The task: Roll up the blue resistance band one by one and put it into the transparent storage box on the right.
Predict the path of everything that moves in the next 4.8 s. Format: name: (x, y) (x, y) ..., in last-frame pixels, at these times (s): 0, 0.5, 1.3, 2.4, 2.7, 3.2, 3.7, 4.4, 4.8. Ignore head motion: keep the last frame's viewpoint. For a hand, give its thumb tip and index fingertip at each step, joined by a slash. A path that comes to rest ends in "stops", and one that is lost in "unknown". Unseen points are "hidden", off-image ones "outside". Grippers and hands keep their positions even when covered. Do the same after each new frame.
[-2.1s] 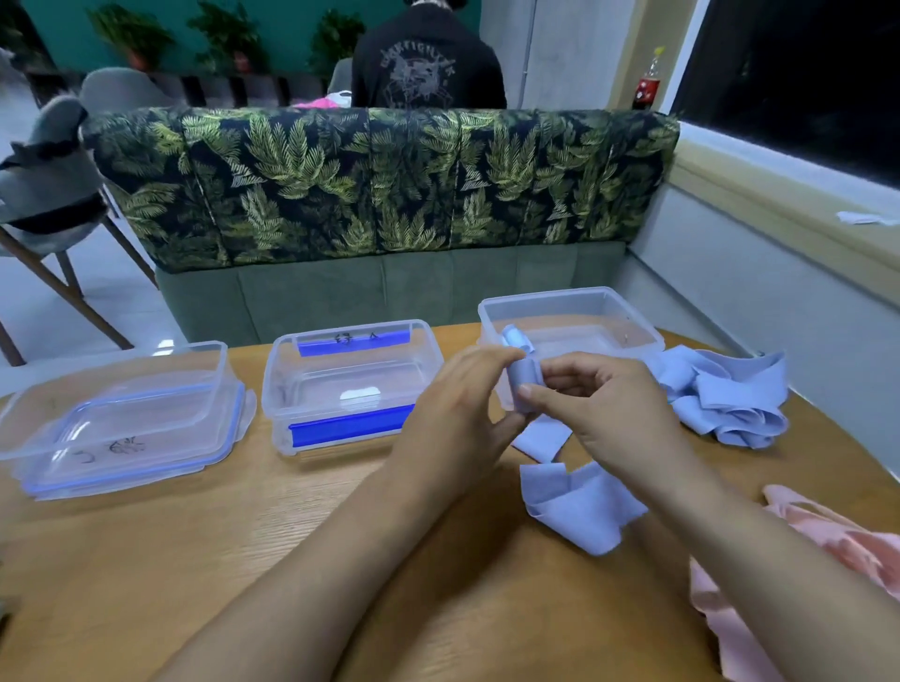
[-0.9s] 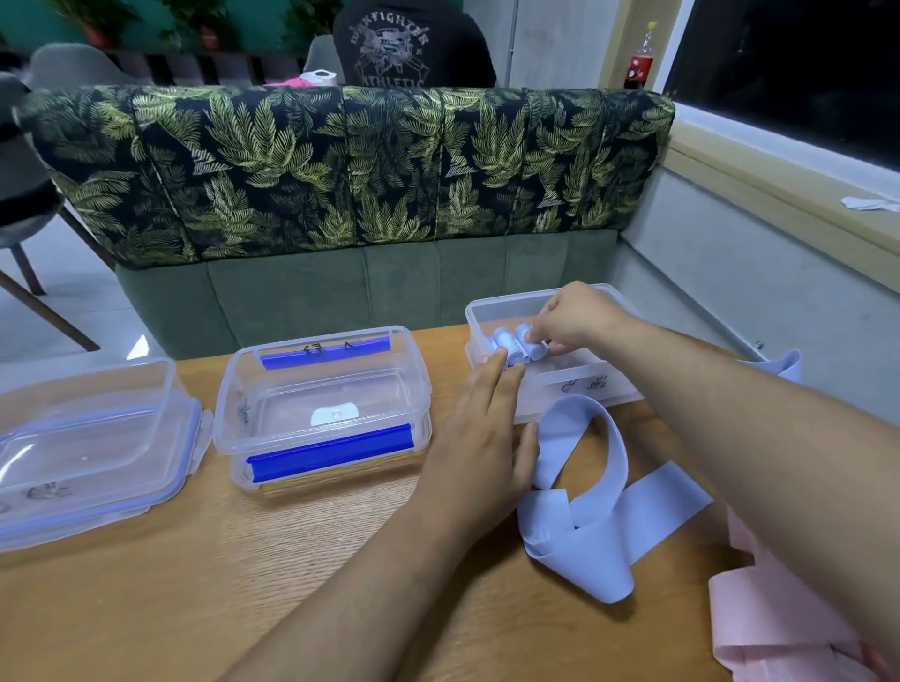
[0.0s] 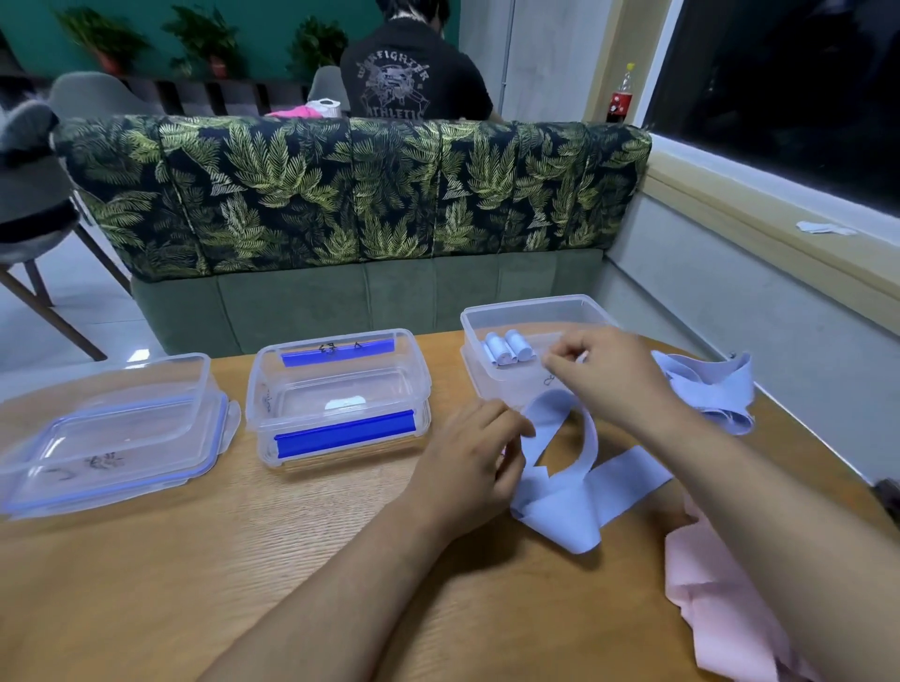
blue resistance band: (577, 512) (509, 547) (401, 569) outside outside outside outside outside outside
left hand: (507, 446)/(522, 437) (459, 540)/(463, 538) (244, 623)/(260, 596) (234, 655)/(264, 601) (277, 665)/(293, 576) outside/(283, 641) outside outside outside
right hand: (558, 360)/(561, 376) (513, 488)/(497, 489) (492, 562)/(481, 509) outside outside outside outside outside outside

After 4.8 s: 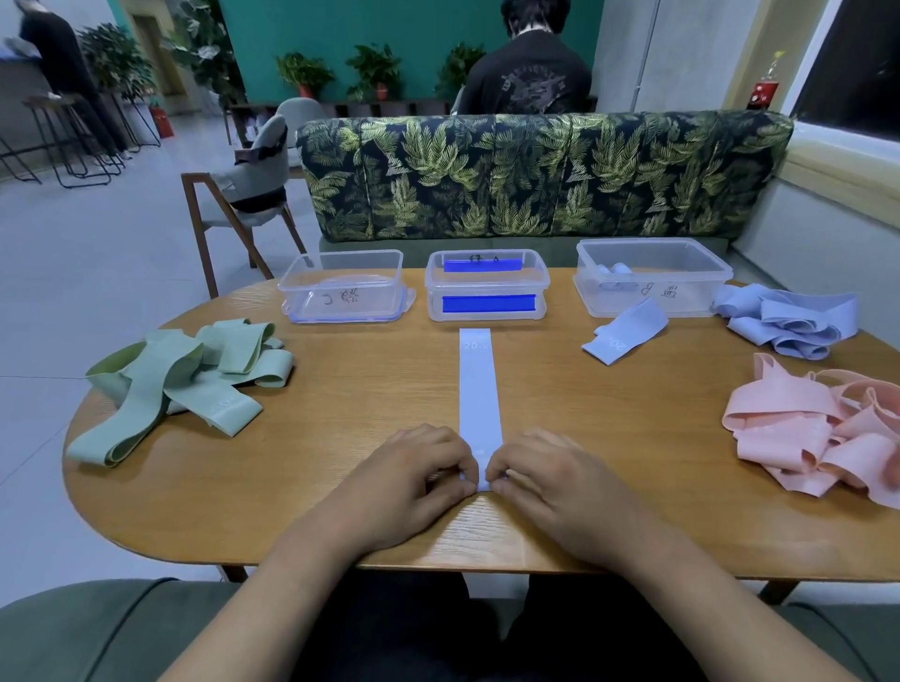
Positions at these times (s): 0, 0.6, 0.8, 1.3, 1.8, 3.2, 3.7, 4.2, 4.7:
blue resistance band: (480, 408) (480, 410) (479, 410) (479, 408) (480, 405) (479, 394) (478, 387) (479, 382) (479, 380)
left hand: (473, 484)/(473, 483) (473, 488)/(473, 484) (477, 484)/(478, 482) (476, 479)/(485, 478) (471, 471)/(485, 459) (466, 454)/(472, 454) (467, 445)/(474, 431) (450, 439)/(471, 423) (446, 430)/(479, 403)
right hand: (495, 478)/(497, 485) (502, 487)/(497, 490) (500, 488)/(494, 485) (504, 483)/(491, 476) (524, 477)/(491, 470) (524, 474)/(486, 453) (522, 472)/(487, 441) (524, 449)/(484, 426) (516, 440)/(484, 408)

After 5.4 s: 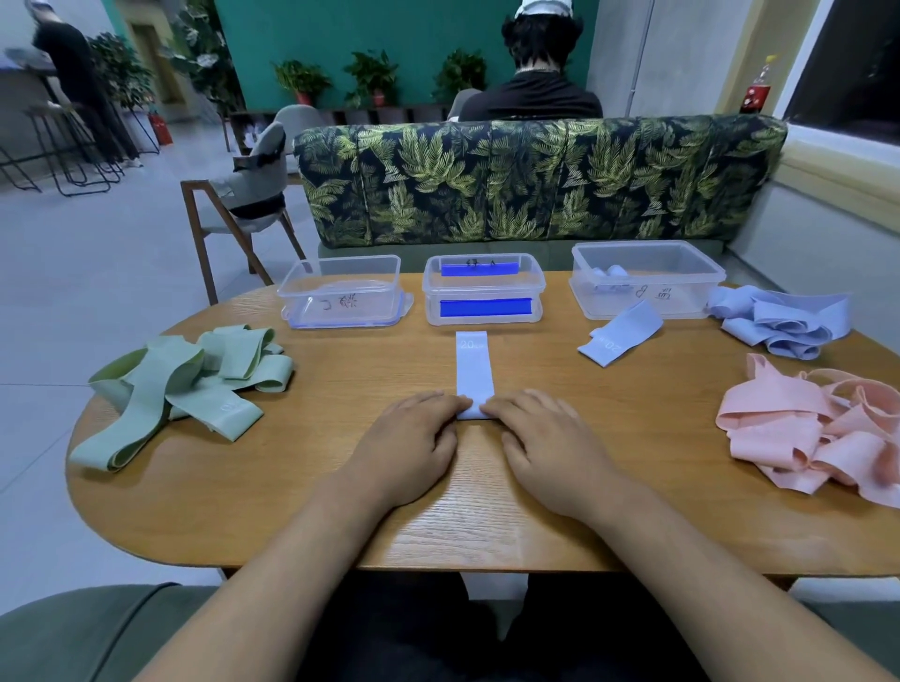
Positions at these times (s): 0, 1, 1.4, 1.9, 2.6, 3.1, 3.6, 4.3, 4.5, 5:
blue resistance band: (474, 377) (473, 372) (474, 371) (472, 362) (473, 355) (472, 349) (471, 345) (472, 341) stops
left hand: (447, 426)/(466, 398) (451, 352)/(467, 350) (473, 367)/(475, 340) (473, 362)/(474, 339) (468, 355)/(473, 336) (464, 344)/(471, 332) (467, 339)/(473, 331) (460, 364)/(470, 352) (459, 360)/(470, 346) (457, 345)/(466, 330)
right hand: (510, 431)/(487, 405) (491, 400)/(481, 392) (486, 396)/(485, 399) (485, 379)/(480, 380) (483, 377)/(474, 368) (487, 378)/(482, 367) (498, 371)/(483, 363) (506, 358)/(488, 336) (510, 367)/(485, 354) (503, 363)/(481, 338)

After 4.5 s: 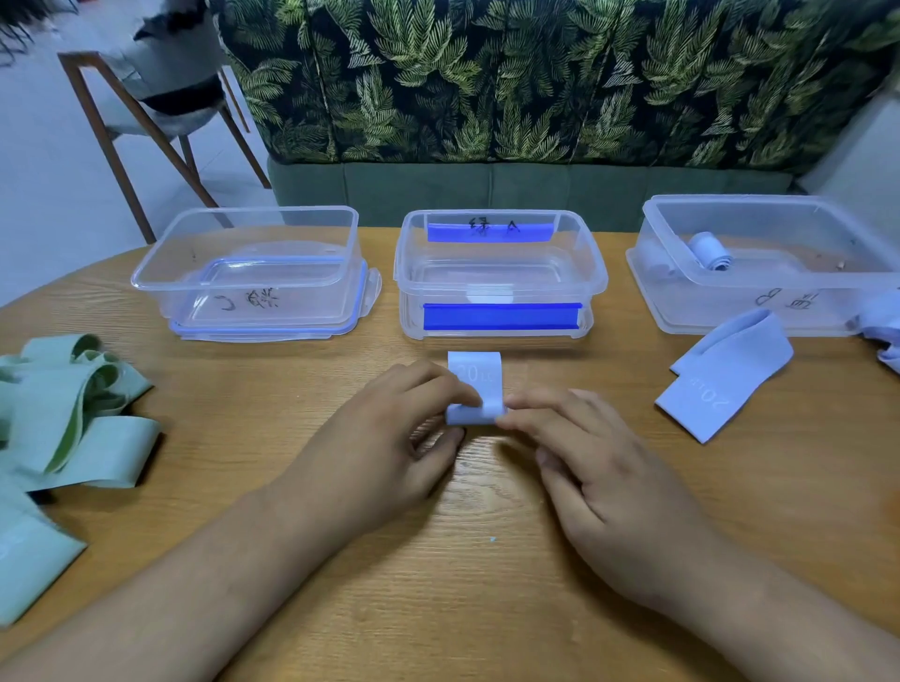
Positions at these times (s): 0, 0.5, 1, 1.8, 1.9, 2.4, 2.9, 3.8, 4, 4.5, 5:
blue resistance band: (477, 391) (476, 384) (475, 372) (500, 379) (498, 374) (515, 371) (505, 385) (511, 379) (531, 378) (827, 266) (765, 241)
left hand: (455, 429)/(475, 406) (452, 400)/(468, 368) (456, 401)/(459, 355) (486, 384)/(495, 355) (485, 378)/(496, 351) (490, 402)/(497, 344) (495, 404)/(493, 342) (510, 409)/(501, 341) (536, 410)/(524, 345) (767, 325)/(739, 238) (735, 324)/(722, 251)
right hand: (548, 452)/(502, 426) (534, 444)/(495, 387) (508, 403)/(494, 358) (511, 394)/(512, 361) (512, 390)/(508, 349) (532, 356)/(510, 349) (526, 359)/(489, 370) (511, 383)/(515, 363) (542, 379)/(539, 362) (817, 277)/(820, 260) (775, 244)/(777, 255)

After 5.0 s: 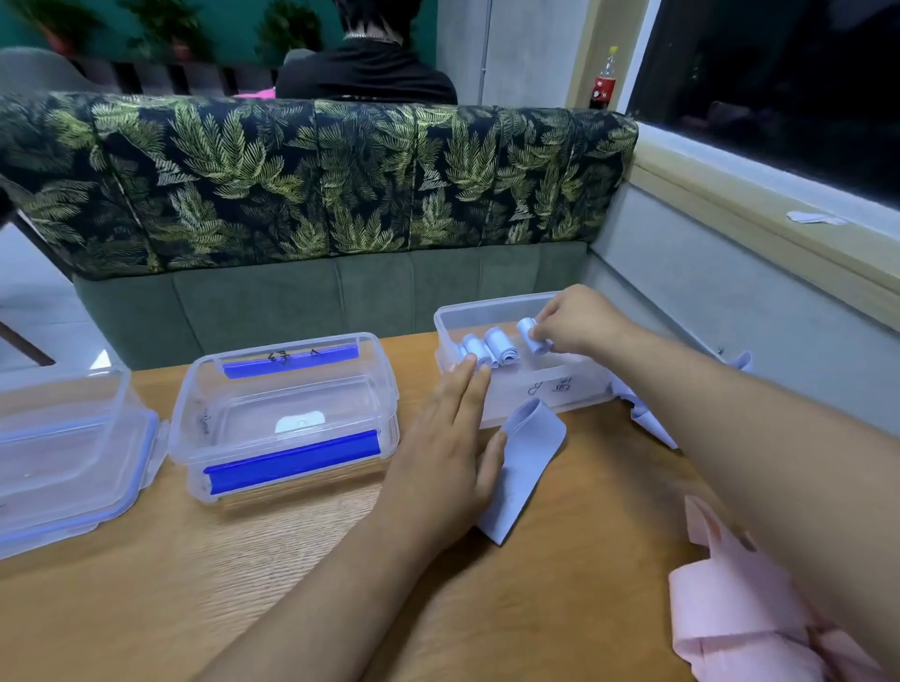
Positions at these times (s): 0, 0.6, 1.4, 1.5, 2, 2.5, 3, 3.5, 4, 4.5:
blue resistance band: (523, 464) (523, 464) (523, 464) (523, 464) (475, 519) (274, 675) outside outside outside outside
left hand: (500, 431)/(483, 364) (494, 431)/(480, 369) (478, 446)/(484, 416) (488, 466)/(481, 444) (448, 603)/(444, 565) outside outside outside outside outside
right hand: (541, 336)/(547, 342) (523, 342)/(533, 340) (536, 340)/(541, 364) (527, 389)/(528, 409) (499, 532)/(454, 495) (413, 658)/(363, 575) outside outside outside outside

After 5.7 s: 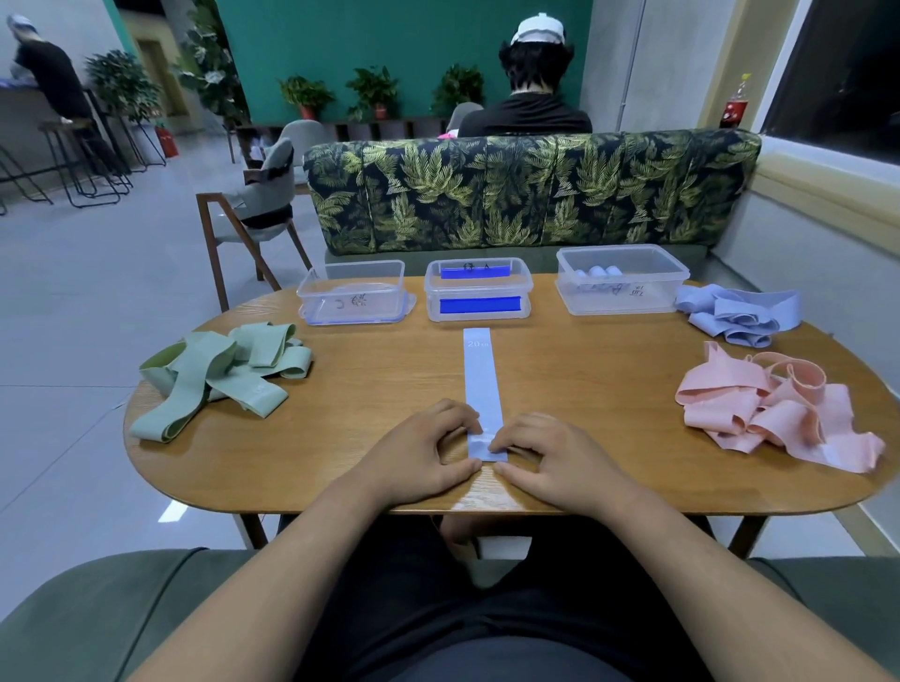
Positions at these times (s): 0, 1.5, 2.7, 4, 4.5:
left hand: (480, 462)/(480, 433) (486, 453)/(473, 454) (484, 458)/(485, 457) (480, 447)/(484, 443) (472, 439)/(481, 437)
right hand: (497, 463)/(495, 451) (499, 456)/(497, 459) (504, 456)/(493, 455) (507, 444)/(490, 446) (506, 441)/(488, 436)

